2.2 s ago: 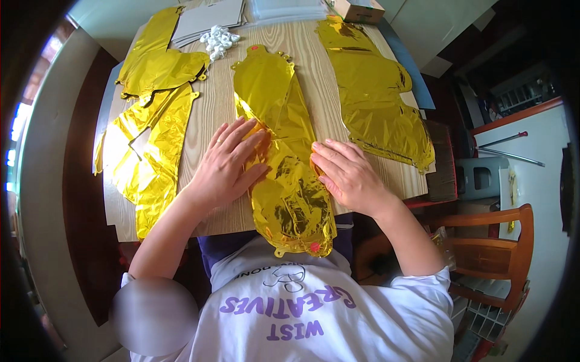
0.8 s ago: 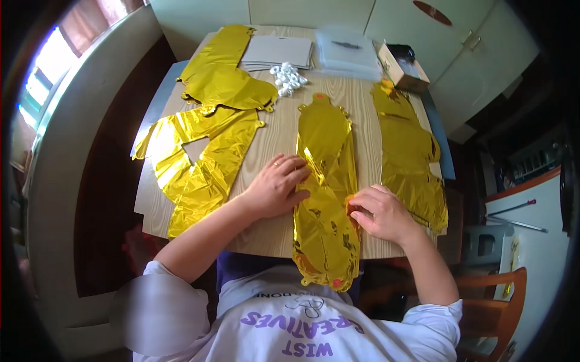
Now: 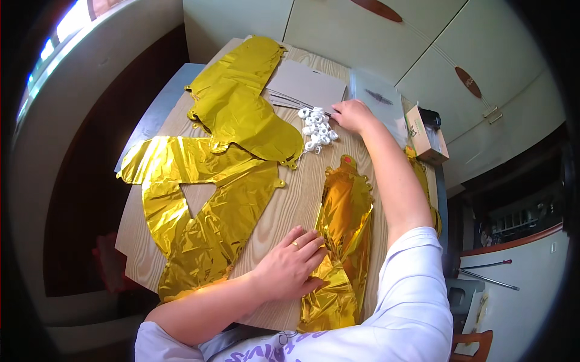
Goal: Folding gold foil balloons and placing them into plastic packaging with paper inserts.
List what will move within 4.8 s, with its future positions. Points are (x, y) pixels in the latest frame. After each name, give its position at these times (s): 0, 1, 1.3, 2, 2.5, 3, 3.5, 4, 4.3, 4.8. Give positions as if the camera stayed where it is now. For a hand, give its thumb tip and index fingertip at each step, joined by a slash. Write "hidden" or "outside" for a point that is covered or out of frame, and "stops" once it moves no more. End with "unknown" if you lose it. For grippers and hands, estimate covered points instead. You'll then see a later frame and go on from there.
long gold foil balloon: (343, 249) (332, 286) (332, 286) (332, 286) (332, 286) (332, 286) (332, 286) (337, 341) (336, 361) (324, 348)
FALL printed paper insert card: (306, 86) (306, 86) (320, 89) (397, 67) (316, 79) (380, 217) (341, 284) (344, 295) (335, 311) (330, 301)
second grey-backed paper insert card: hidden hidden hidden (375, 44) (301, 95) (324, 126) stops
left hand: (321, 281)/(325, 249) (324, 280)/(326, 251) (323, 282)/(325, 251) (315, 273)/(319, 244) (323, 277)/(328, 248) (315, 254)/(321, 238) (302, 303)/(319, 277) (291, 292)/(313, 283) (270, 332)/(301, 321) (284, 324)/(297, 319)
right hand: (338, 116)/(335, 110) (273, 89)/(298, 75) (270, 89)/(290, 79) (426, 43)/(428, 52) (336, 79)/(338, 82) (429, 250)/(430, 250) (378, 303)/(383, 291) (334, 341)/(334, 335) (328, 357)/(329, 355) (349, 330)/(349, 323)

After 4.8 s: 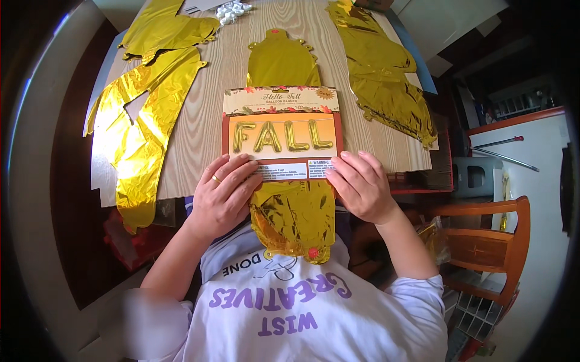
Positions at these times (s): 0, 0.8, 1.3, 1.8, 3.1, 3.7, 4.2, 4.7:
long gold foil balloon: (292, 195) (290, 195) (289, 131) (293, 131) (295, 63) (292, 67) (302, 94) (285, 121)
FALL printed paper insert card: (283, 134) (280, 136) (278, 108) (282, 103) (297, 134) (302, 135) (277, 144) (259, 174)
left hand: (252, 191)/(259, 176) (250, 192)/(250, 185) (269, 191)/(278, 173) (265, 213)/(279, 159) (258, 200)/(255, 177) (251, 197)/(247, 174) (253, 185)/(251, 147) (254, 188)/(248, 137)
right hand: (339, 183)/(332, 170) (335, 183)/(334, 172) (332, 173)/(332, 149) (334, 173)/(328, 157) (346, 104)/(349, 89) (326, 181)/(323, 164) (350, 158)/(346, 149) (352, 199)/(355, 179)

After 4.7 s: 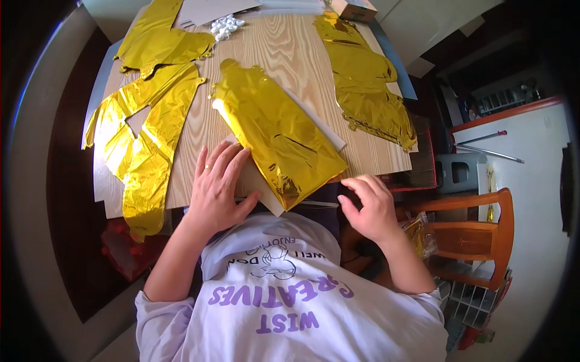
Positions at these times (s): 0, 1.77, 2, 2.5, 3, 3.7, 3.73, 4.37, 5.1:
long gold foil balloon: (279, 134) (303, 160) (313, 164) (326, 161) (322, 152) (286, 149) (287, 148) (283, 141) (274, 142)
FALL printed paper insert card: (258, 181) (257, 158) (252, 154) (245, 143) (258, 168) (241, 167) (241, 167) (242, 153) (241, 152)
left hand: (254, 194)/(247, 149) (248, 196)/(259, 180) (252, 180)/(263, 163) (255, 163)/(265, 147) (259, 203)/(272, 185) (252, 209)/(256, 203) (251, 208)/(256, 203) (264, 212)/(264, 190) (260, 212)/(269, 194)
right hand: (340, 199)/(342, 182) (355, 215)/(347, 205) (369, 220)/(363, 208) (391, 217)/(388, 204) (356, 206)/(350, 195) (321, 201)/(317, 192) (321, 199)/(315, 190) (317, 204)/(320, 178) (283, 151)/(279, 114)

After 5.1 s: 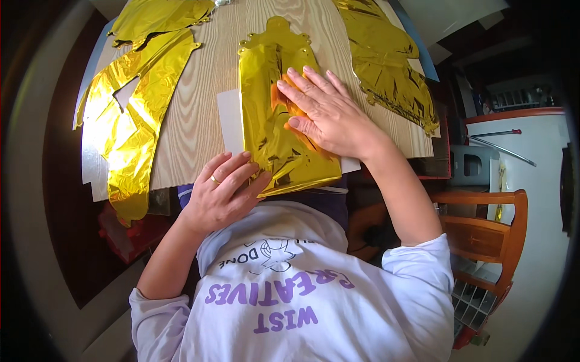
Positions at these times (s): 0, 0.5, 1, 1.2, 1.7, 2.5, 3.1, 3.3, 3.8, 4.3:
long gold foil balloon: (276, 113) (284, 111) (281, 121) (284, 116) (278, 112) (283, 102) (285, 103) (286, 104) (289, 103) (295, 17)
FALL printed paper insert card: (232, 122) (337, 95) (337, 95) (337, 95) (230, 119) (235, 111) (236, 115) (236, 117) (237, 115) (218, 8)
left hand: (259, 196)/(268, 175) (267, 150)/(277, 106) (295, 87)/(300, 52) (279, 73)/(280, 36) (269, 194)/(268, 168) (265, 187)/(264, 167) (257, 182)/(264, 165) (254, 181)/(262, 168) (254, 174)/(262, 164) (225, 64)/(243, 45)
right hand: (288, 124)/(284, 81) (325, 153)/(328, 106) (302, 205)/(301, 154) (306, 200)/(302, 153) (331, 179)/(324, 149) (330, 173)/(324, 145) (334, 167)/(330, 147) (336, 166)/(330, 149) (335, 164)/(332, 151) (365, 71)/(363, 51)

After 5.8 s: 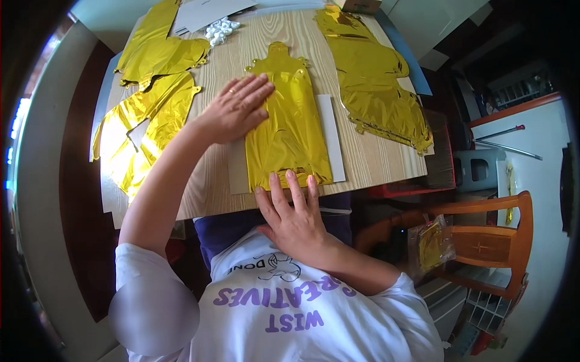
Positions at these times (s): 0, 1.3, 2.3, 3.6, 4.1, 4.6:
long gold foil balloon: (285, 122) (285, 112) (288, 117) (286, 124) (293, 130) (271, 141)
FALL printed paper insert card: (330, 136) (330, 136) (338, 76) (336, 133) (342, 138) (322, 141)
left hand: (263, 115)/(270, 84) (300, 174)/(301, 133) (301, 205)/(298, 155) (284, 198)/(279, 150) unknown
right hand: (262, 230)/(258, 191) (310, 215)/(317, 172) (351, 53)/(353, 50) (303, 186)/(313, 144) (303, 198)/(323, 153) (314, 203)/(326, 165)

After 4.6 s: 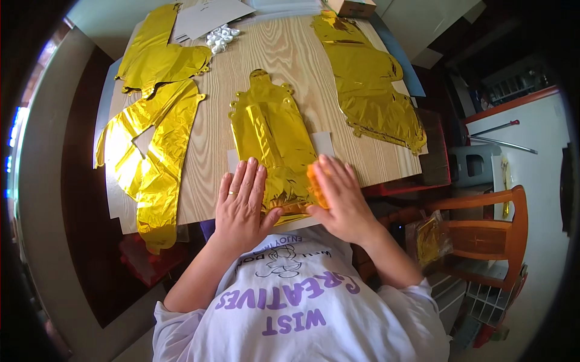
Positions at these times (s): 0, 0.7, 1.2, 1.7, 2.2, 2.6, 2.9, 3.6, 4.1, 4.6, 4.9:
long gold foil balloon: (274, 147) (282, 202) (286, 223) (293, 237) (296, 275) (292, 192) (297, 152) (285, 158) (296, 153) stops
FALL printed paper insert card: (322, 145) (244, 237) (252, 266) (251, 277) (339, 282) (300, 242) (301, 193) (298, 204) (307, 198) stops
left hand: (279, 209)/(260, 167) (236, 235)/(227, 224) (260, 228)/(251, 215) (265, 255)/(261, 231) (263, 274)/(249, 264) (247, 166)/(233, 166) (278, 151)/(265, 112) (288, 176)/(268, 130) (295, 192)/(269, 133) (290, 185)/(266, 131) (290, 186)/(268, 133)
right hand: (316, 203)/(326, 167) (327, 241)/(319, 234) (319, 220)/(318, 202) (335, 241)/(332, 220) (339, 256)/(339, 249) (319, 150)/(318, 155) (309, 116)/(316, 120) (291, 159)/(297, 119) (328, 143)/(333, 111) (338, 174)/(324, 160) (339, 175)/(326, 162)

